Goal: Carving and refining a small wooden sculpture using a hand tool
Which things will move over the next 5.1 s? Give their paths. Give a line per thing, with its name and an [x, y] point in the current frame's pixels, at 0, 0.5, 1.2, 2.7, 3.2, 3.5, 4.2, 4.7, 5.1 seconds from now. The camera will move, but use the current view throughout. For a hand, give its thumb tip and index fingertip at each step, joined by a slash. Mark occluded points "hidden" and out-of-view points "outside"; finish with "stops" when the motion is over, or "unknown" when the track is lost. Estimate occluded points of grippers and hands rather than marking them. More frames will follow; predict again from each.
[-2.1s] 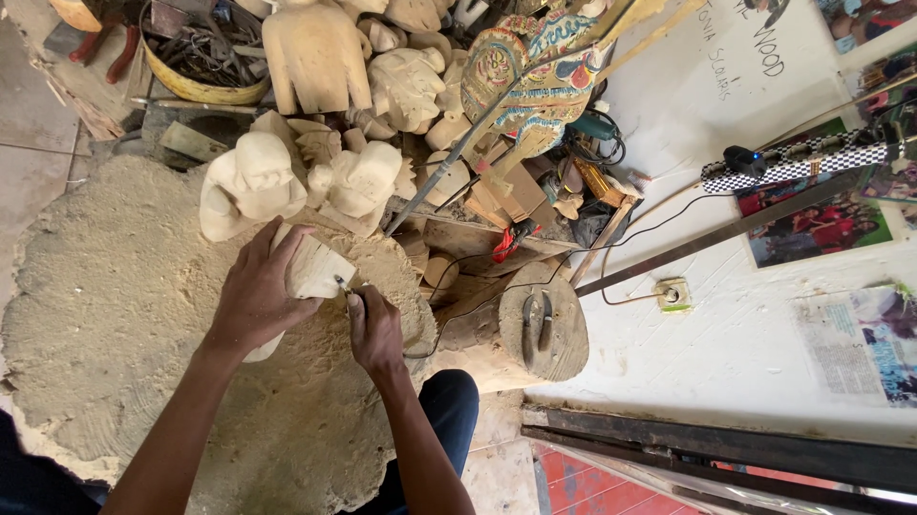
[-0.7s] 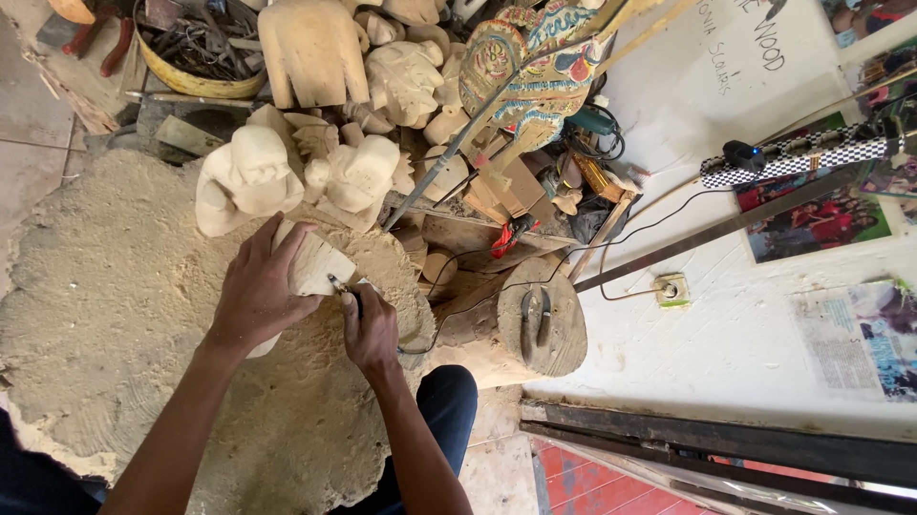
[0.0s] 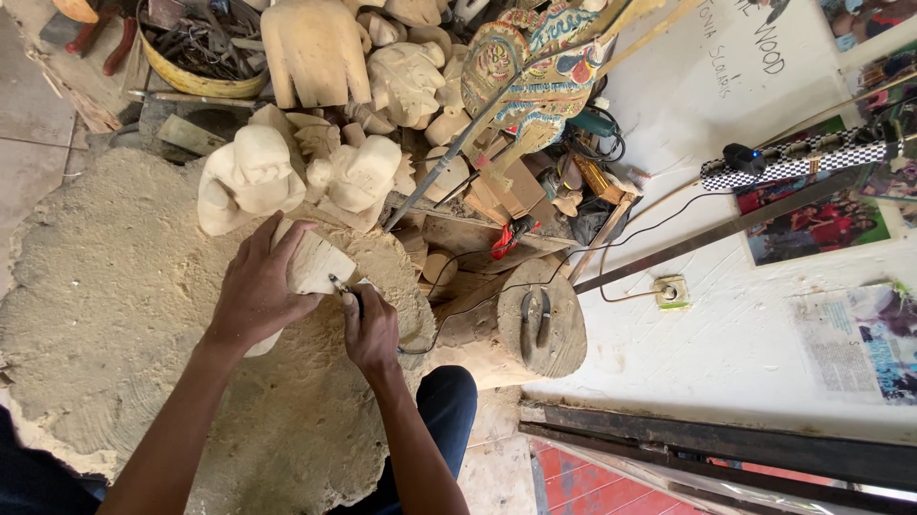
right hand: [349, 294]/[345, 296] [354, 291]/[347, 295] [363, 284]/[356, 289] [357, 289]/[349, 294] [367, 280]/[359, 285] [367, 283]/[358, 286] [362, 288]/[352, 292] [359, 291]/[350, 293] [368, 282]/[358, 284]

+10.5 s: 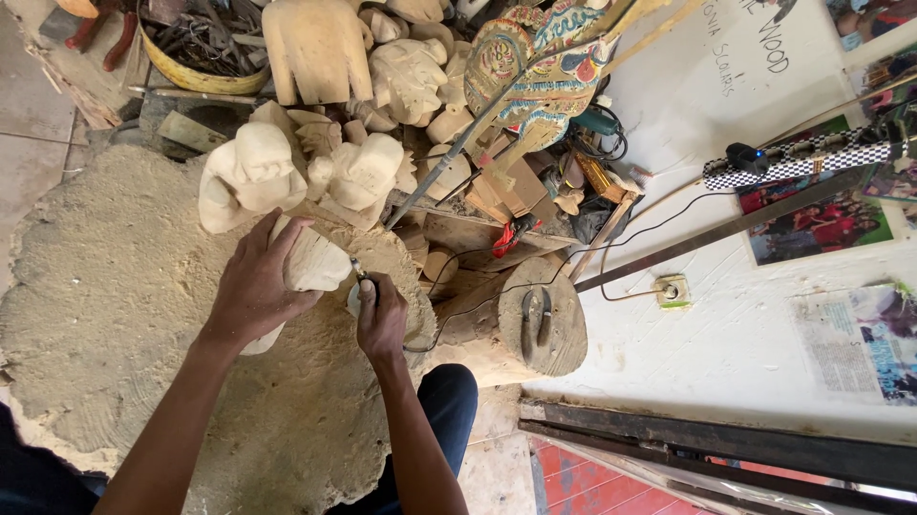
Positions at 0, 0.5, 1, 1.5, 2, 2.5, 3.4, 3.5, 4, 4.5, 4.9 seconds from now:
left hand: [319, 296]/[311, 220] [323, 298]/[317, 221] [322, 297]/[316, 222] [322, 296]/[316, 220] [322, 298]/[316, 220] [322, 298]/[317, 221] [336, 298]/[326, 221] [338, 300]/[327, 224] [340, 302]/[298, 203] [315, 301]/[308, 225] [318, 297]/[308, 222]
right hand: [369, 282]/[361, 281] [368, 283]/[361, 283] [366, 285]/[358, 283] [360, 289]/[353, 289] [370, 280]/[363, 280] [369, 281]/[362, 280] [362, 290]/[355, 290] [369, 286]/[361, 286] [368, 280]/[368, 276] [354, 277]/[361, 272] [346, 277]/[354, 274]

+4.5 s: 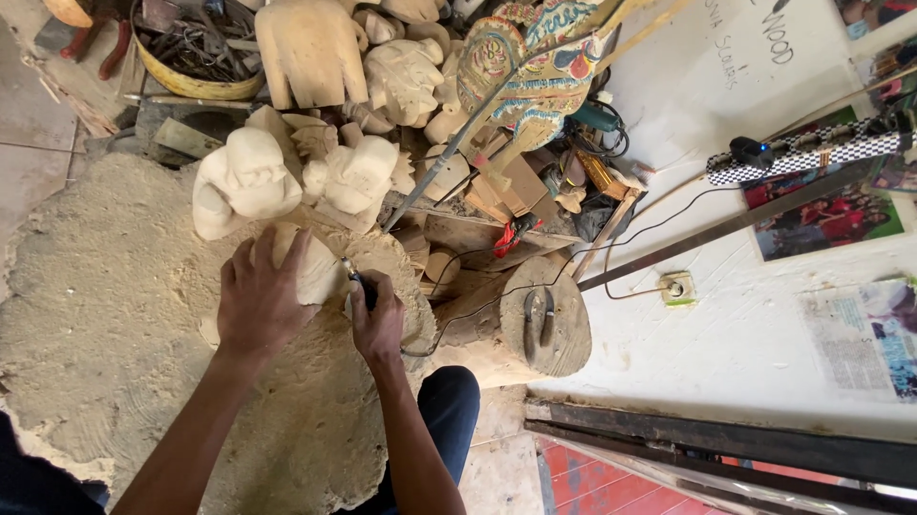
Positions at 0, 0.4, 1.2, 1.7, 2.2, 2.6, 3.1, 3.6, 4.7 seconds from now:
left hand: [313, 305]/[304, 229] [314, 301]/[303, 226] [319, 304]/[305, 226] [316, 306]/[305, 225] [319, 304]/[304, 225] [320, 301]/[300, 224] [318, 301]/[289, 209] [318, 304]/[294, 213] [317, 304]/[303, 224]

